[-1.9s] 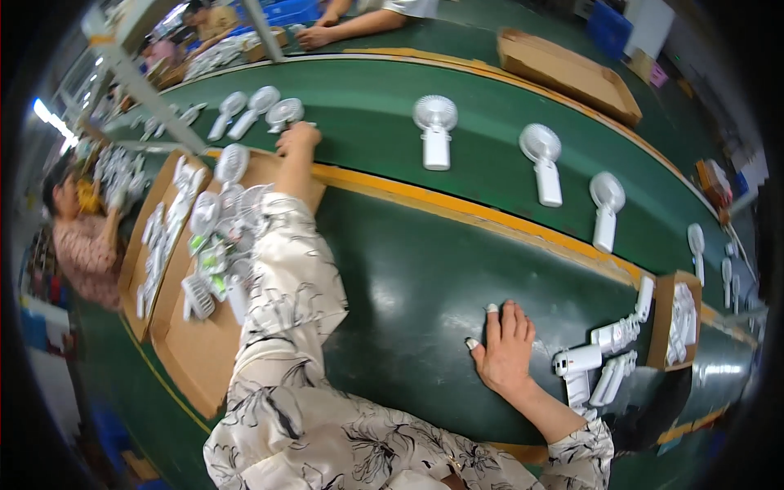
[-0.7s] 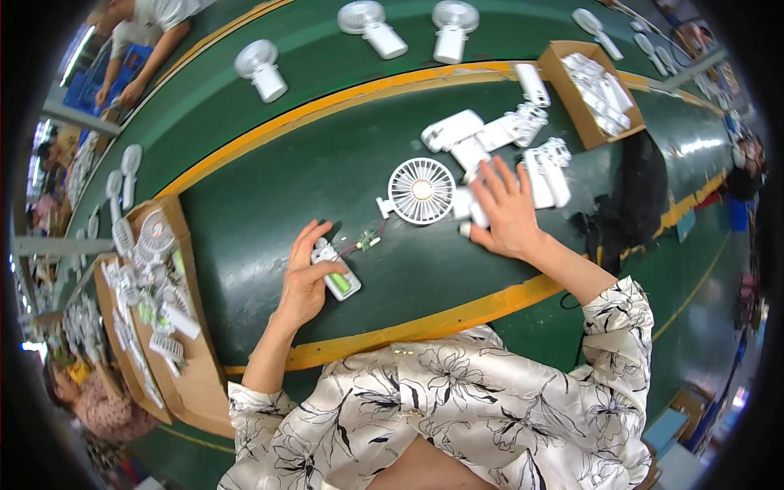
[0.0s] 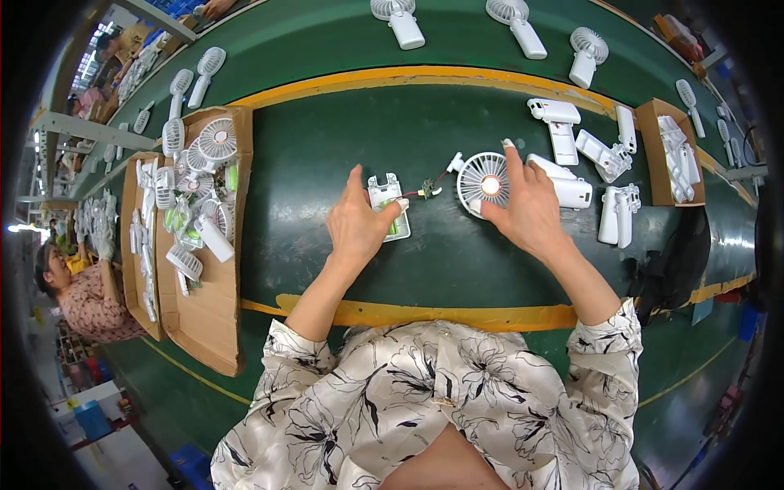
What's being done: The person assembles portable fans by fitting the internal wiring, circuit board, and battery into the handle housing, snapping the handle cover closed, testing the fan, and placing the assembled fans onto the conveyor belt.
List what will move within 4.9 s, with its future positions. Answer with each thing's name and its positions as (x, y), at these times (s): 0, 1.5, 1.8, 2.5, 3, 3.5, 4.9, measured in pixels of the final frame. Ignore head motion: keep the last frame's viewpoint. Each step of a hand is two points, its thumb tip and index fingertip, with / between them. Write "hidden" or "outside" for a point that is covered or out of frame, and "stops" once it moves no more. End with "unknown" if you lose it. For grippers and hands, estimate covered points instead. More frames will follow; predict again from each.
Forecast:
white handheld fan with green battery: (451, 190) (466, 211) (423, 180) (456, 208) (449, 200) (455, 204) (453, 208)
left hand: (391, 207)/(358, 173) (460, 235)/(462, 222) (426, 193)/(436, 196) (461, 221)/(464, 231) (438, 205)/(456, 202) (446, 209)/(462, 206) (444, 205)/(464, 212)
right hand: (493, 205)/(514, 147) (491, 152)/(479, 148) (489, 211)/(490, 182) (465, 223)/(465, 213) (466, 249)/(466, 240) (475, 241)/(474, 234) (487, 226)/(474, 214)

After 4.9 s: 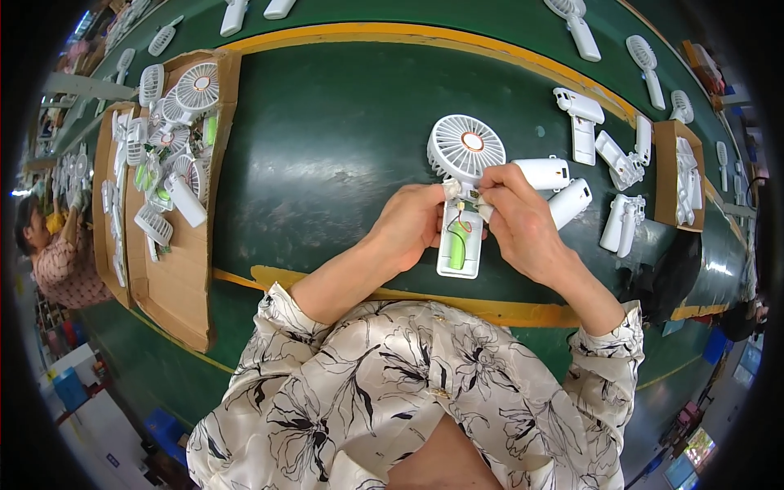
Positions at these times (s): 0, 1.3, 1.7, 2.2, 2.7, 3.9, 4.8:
white handheld fan with green battery: (463, 190) (464, 195) (465, 194) (464, 198) (457, 192) (430, 162) (439, 171)
left hand: (454, 185)/(473, 195) (455, 206)/(468, 210) (459, 222)/(472, 213) (459, 218)/(468, 214) (460, 204)/(468, 202) (441, 184)/(450, 167) (439, 191)/(451, 180)
right hand: (497, 215)/(487, 200) (481, 234)/(482, 221) (481, 238)/(481, 223) (484, 230)/(480, 221) (479, 220)/(478, 206) (455, 220)/(489, 173) (479, 227)/(501, 180)

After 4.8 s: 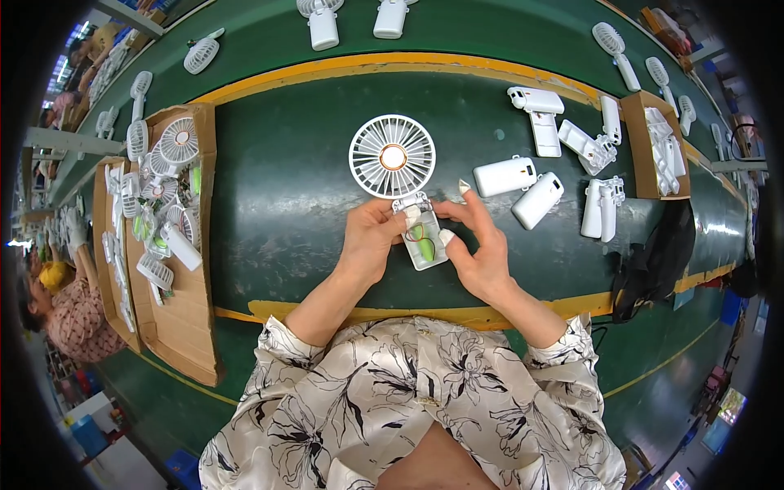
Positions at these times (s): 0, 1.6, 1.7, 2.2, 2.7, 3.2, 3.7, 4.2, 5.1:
white handheld fan with green battery: (404, 191) (411, 219) (412, 221) (422, 222) (426, 220) (428, 215) (434, 215) (418, 210) (425, 204)
white plastic handle cover: (505, 176) (484, 200) (494, 206) (497, 210) (467, 254) (440, 251) (445, 251) (439, 247) (445, 245)
left hand: (408, 210)/(418, 198) (411, 233)/(423, 226) (413, 234)/(425, 227) (420, 237)/(432, 229) (419, 224)/(435, 227) (408, 212)/(432, 221) (433, 230)/(443, 226) (418, 220)/(430, 216) (433, 229)/(439, 208)
right hand: (451, 239)/(463, 190) (482, 240)/(481, 215) (493, 232)/(496, 204) (505, 234)/(510, 199) (467, 273)/(476, 228) (442, 269)/(446, 233) (440, 267)/(446, 234) (443, 263)/(457, 236) (431, 249)/(430, 235)

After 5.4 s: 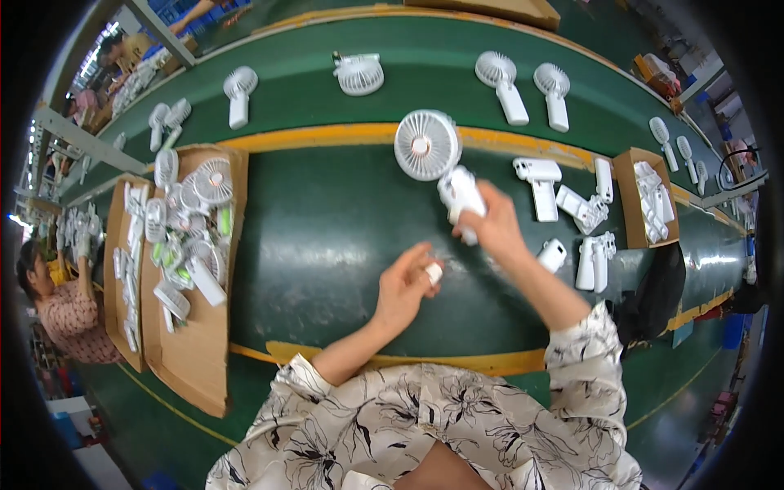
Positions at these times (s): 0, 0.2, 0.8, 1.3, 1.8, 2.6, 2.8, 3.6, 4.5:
white handheld fan with green battery: (443, 171) (465, 70) (480, 66) stops
white handheld fan with green battery: (359, 73) (359, 73) (369, 84) (469, 250) (476, 276) (487, 282) (476, 302) (462, 280) (444, 267)
white plastic handle cover: (464, 203) (475, 84) (488, 79) stops
left hand: (431, 274)/(430, 247) (441, 284)/(443, 273) (446, 286)/(446, 278) (426, 270)/(435, 250) (417, 280)/(421, 258) (424, 289)/(459, 302) (435, 296)/(445, 289) (448, 294)/(453, 291) (430, 273)/(446, 270)
right hand: (459, 211)/(459, 195) (464, 96)/(474, 73) (373, 126)/(388, 83) (501, 255)/(522, 228) (493, 312)/(502, 256) (517, 233)/(509, 223) (498, 261)/(486, 248) (477, 232)/(473, 218) (458, 314)/(456, 305)

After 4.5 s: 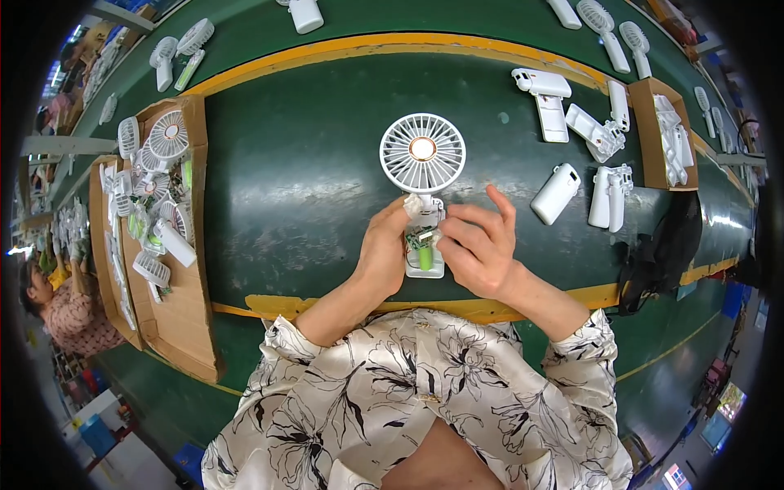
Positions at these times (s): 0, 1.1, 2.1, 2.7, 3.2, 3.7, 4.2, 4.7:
white handheld fan with green battery: (423, 194) (430, 200) (432, 200) (433, 204) (435, 206) (436, 207) (430, 201) (403, 179)
left hand: (413, 202)/(433, 197) (417, 192)/(445, 198) (423, 202)/(441, 210) (424, 209)/(441, 217) (433, 231)/(445, 220) (432, 225)/(442, 221) (431, 212)/(441, 207) (417, 197)/(423, 183)
right hand: (449, 250)/(446, 240) (470, 211)/(459, 203) (465, 229)/(456, 214) (465, 241)/(457, 226) (460, 246)/(455, 230) (462, 231)/(457, 224) (454, 231)/(456, 212) (428, 226)/(457, 171)

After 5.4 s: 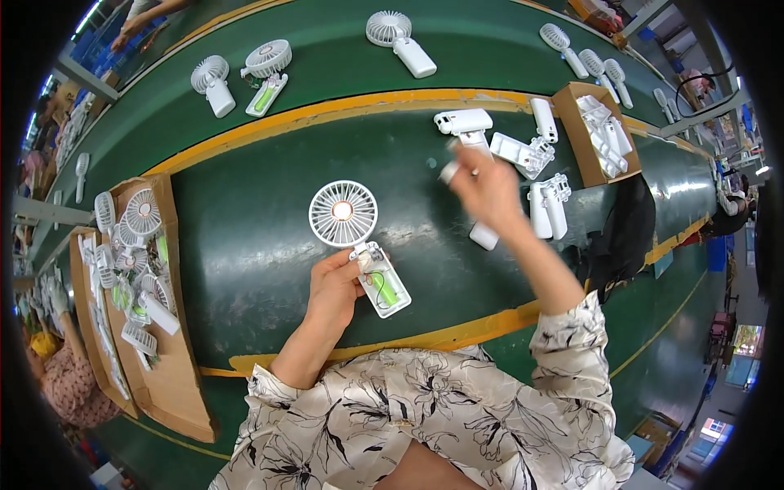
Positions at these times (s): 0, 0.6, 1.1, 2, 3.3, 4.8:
white handheld fan with green battery: (359, 245) (365, 245) (363, 246) (360, 245) (352, 235) (251, 63)
white plastic handle cover: (463, 121) (466, 116) (432, 196) (378, 277) (382, 271) (254, 81)
left hand: (367, 258)/(376, 249) (365, 260)/(377, 250) (370, 260)/(380, 249) (353, 241)/(376, 243) (362, 245)/(371, 232) (319, 103)/(307, 93)
right hand: (454, 182)/(452, 153) (486, 129)/(470, 104) (432, 232)/(445, 167) (390, 300)/(396, 255) (383, 283)/(383, 269) (420, 105)/(435, 95)

